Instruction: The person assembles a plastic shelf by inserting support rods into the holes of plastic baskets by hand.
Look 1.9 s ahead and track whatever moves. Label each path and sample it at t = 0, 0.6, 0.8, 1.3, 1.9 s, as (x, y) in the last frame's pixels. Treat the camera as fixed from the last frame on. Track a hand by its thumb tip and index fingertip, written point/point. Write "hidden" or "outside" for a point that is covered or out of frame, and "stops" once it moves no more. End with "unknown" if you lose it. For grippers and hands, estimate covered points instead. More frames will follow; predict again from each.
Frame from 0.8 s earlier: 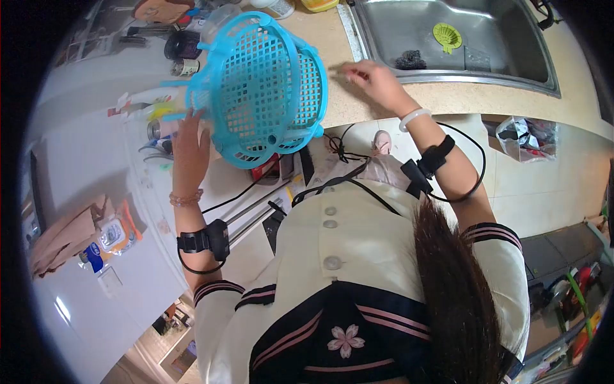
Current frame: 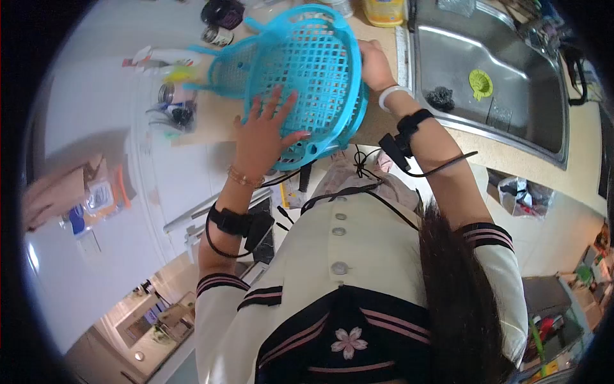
blue tiered plastic basket shelf: (307, 86) (317, 79) (322, 75) stops
left hand: (303, 132)/(295, 92) (246, 105)/(252, 84) (168, 114)/(153, 99) (115, 276)/(115, 274) (206, 86)/(205, 81)
right hand: (351, 54)/(349, 45) (370, 110)/(372, 97) (401, 118)/(404, 111) (384, 118)/(389, 111) (415, 137)/(392, 128)

